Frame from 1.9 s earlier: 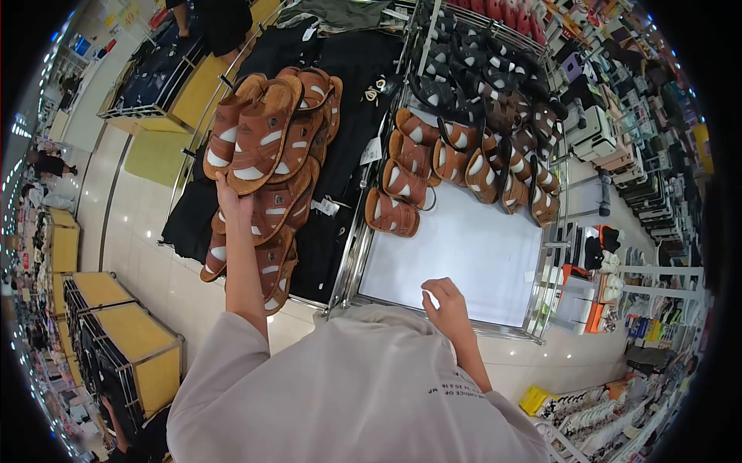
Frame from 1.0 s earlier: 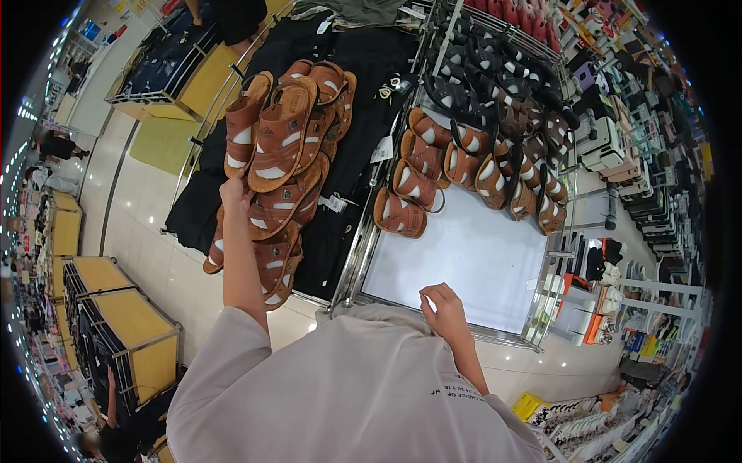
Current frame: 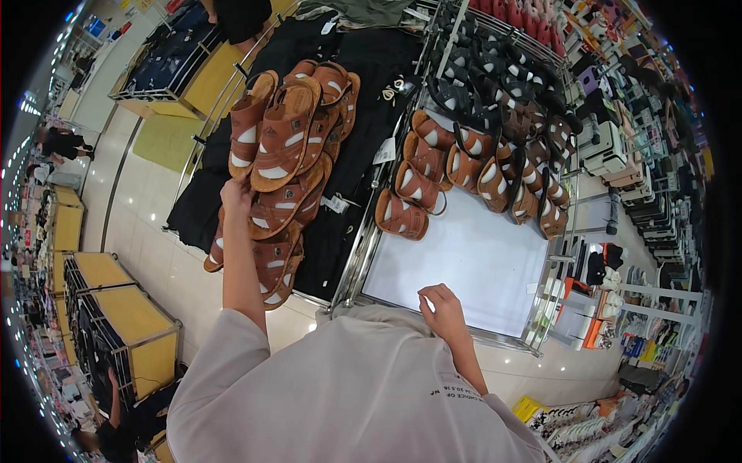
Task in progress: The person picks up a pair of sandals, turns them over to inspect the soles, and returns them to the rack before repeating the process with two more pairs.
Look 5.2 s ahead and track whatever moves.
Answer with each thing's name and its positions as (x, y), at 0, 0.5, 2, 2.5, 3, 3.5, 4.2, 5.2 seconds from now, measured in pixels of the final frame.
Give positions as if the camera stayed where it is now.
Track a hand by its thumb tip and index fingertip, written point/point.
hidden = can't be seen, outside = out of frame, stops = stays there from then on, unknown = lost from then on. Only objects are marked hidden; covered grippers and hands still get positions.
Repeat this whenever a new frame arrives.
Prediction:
reddish-brown cross-strap sandal pair: (410, 201) (410, 201) (410, 211) (408, 241) (389, 268) (376, 292) (378, 291) (374, 303)
left hand: (242, 173)/(244, 172) (242, 172)/(247, 175) (350, 250)/(349, 252) (371, 226)/(373, 223) (345, 243)/(353, 234) (342, 268)/(349, 262) (335, 271)/(343, 261) (340, 275)/(346, 260)

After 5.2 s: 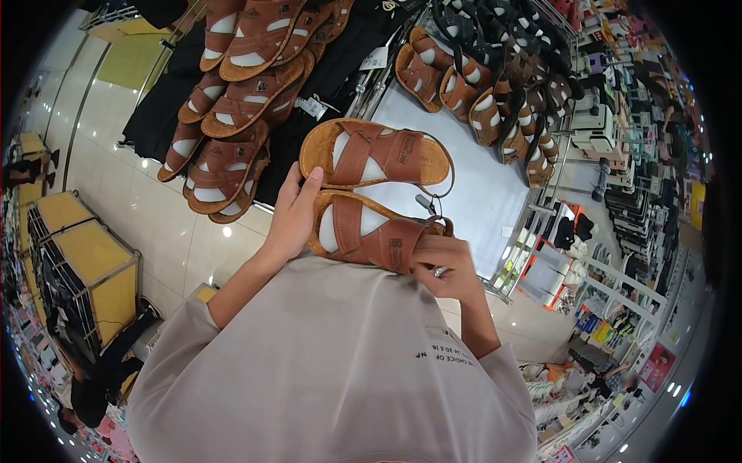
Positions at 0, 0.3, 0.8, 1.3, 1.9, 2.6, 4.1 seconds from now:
reddish-brown cross-strap sandal pair: (373, 191) (386, 196) (388, 200) (387, 201) (386, 200) (386, 202) (399, 200)
left hand: (317, 169)/(325, 155) (328, 165)/(340, 161) (334, 171)/(345, 168) (334, 174)/(343, 170) (334, 179)/(340, 164) (336, 180)/(343, 166) (350, 187)/(351, 152)
right hand: (417, 261)/(417, 256) (421, 247)/(415, 220) (398, 238)/(390, 217) (401, 248)/(393, 222) (406, 252)/(399, 226) (396, 240)/(390, 220) (449, 201)/(443, 181)

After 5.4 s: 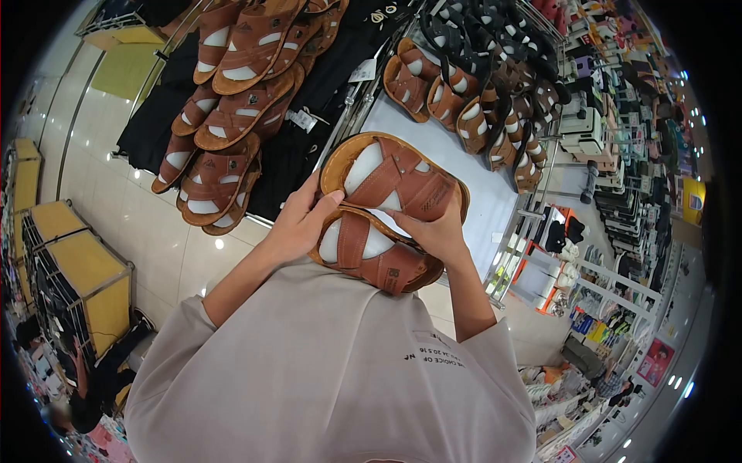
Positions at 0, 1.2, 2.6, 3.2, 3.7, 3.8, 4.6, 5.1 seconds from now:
reddish-brown cross-strap sandal pair: (387, 213) (389, 217) (391, 215) (329, 184) (190, 127) (191, 123) (201, 123) (200, 125)
left hand: (338, 193)/(344, 167) (335, 195)/(343, 173) (348, 193)/(350, 184) (243, 181)/(255, 169) (159, 181)/(174, 161) (161, 176)/(176, 157) (176, 169)/(174, 157) (170, 175)/(164, 165)
right hand: (390, 216)/(405, 184) (462, 209)/(471, 184) (434, 186)/(441, 167) (450, 167)/(461, 137) (393, 191)/(390, 179) (392, 194)/(389, 184) (235, 161)/(245, 143) (225, 157)/(230, 140)

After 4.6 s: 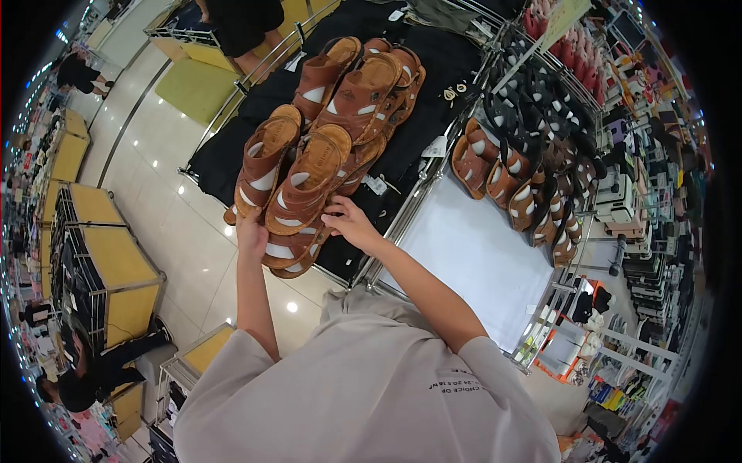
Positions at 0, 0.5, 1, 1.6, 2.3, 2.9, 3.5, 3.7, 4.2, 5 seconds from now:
reddish-brown cross-strap sandal pair: (291, 171) (286, 170) (284, 176) (452, 315) (514, 269) (475, 204) stops
left hand: (258, 208)/(256, 196) (251, 212)/(244, 200) (246, 220)/(236, 199) (399, 240)/(408, 233) (459, 236)/(462, 224) (453, 172)/(447, 169) (453, 180)/(437, 174) (453, 180)/(437, 179) (385, 169)/(384, 171) (286, 118)/(281, 130)
right hand: (325, 217)/(332, 201) (313, 210)/(317, 194) (315, 222)/(314, 202) (469, 309)/(482, 282) (484, 303)/(481, 298) (436, 229)/(434, 223) (430, 229)/(430, 226) (428, 225)/(427, 222) (458, 277)/(451, 269) (474, 310)/(473, 306)

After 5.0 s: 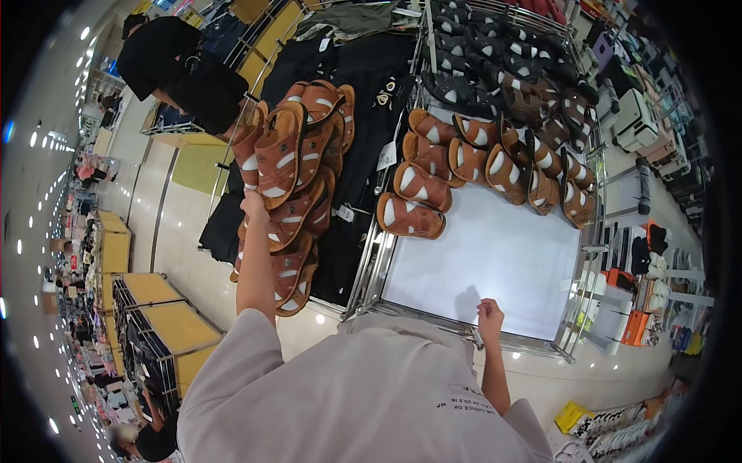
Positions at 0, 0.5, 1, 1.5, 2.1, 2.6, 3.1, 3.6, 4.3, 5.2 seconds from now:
brown sandal pair with dark emblems: (269, 150) (268, 150) (270, 152) (267, 149) (418, 210) (464, 215) (460, 212) (465, 203) stops
left hand: (246, 188)/(251, 196) (243, 186)/(251, 190) (241, 193)/(244, 196) (225, 185)/(229, 185) (361, 176)/(353, 174) (451, 183)/(438, 180) (448, 177)/(422, 178) (399, 195)/(402, 205) (262, 191)/(269, 191) (278, 109)/(280, 118)
right hand: (483, 307)/(482, 303) (519, 330)/(518, 329) stops

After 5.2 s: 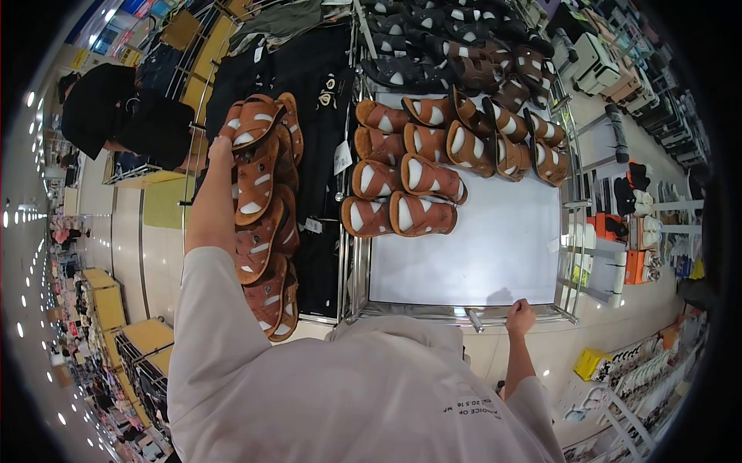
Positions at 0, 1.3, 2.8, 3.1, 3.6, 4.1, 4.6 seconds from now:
tan sandal pair with heel straps: (250, 122) (493, 285) (477, 262) (483, 264) (481, 252) (501, 276) (481, 209)
left hand: (221, 136)/(226, 144) (454, 233)/(453, 210) (515, 292)/(548, 313) (523, 295)/(552, 313) (525, 304)/(533, 293) (468, 252)/(462, 248) (463, 178)/(446, 175)

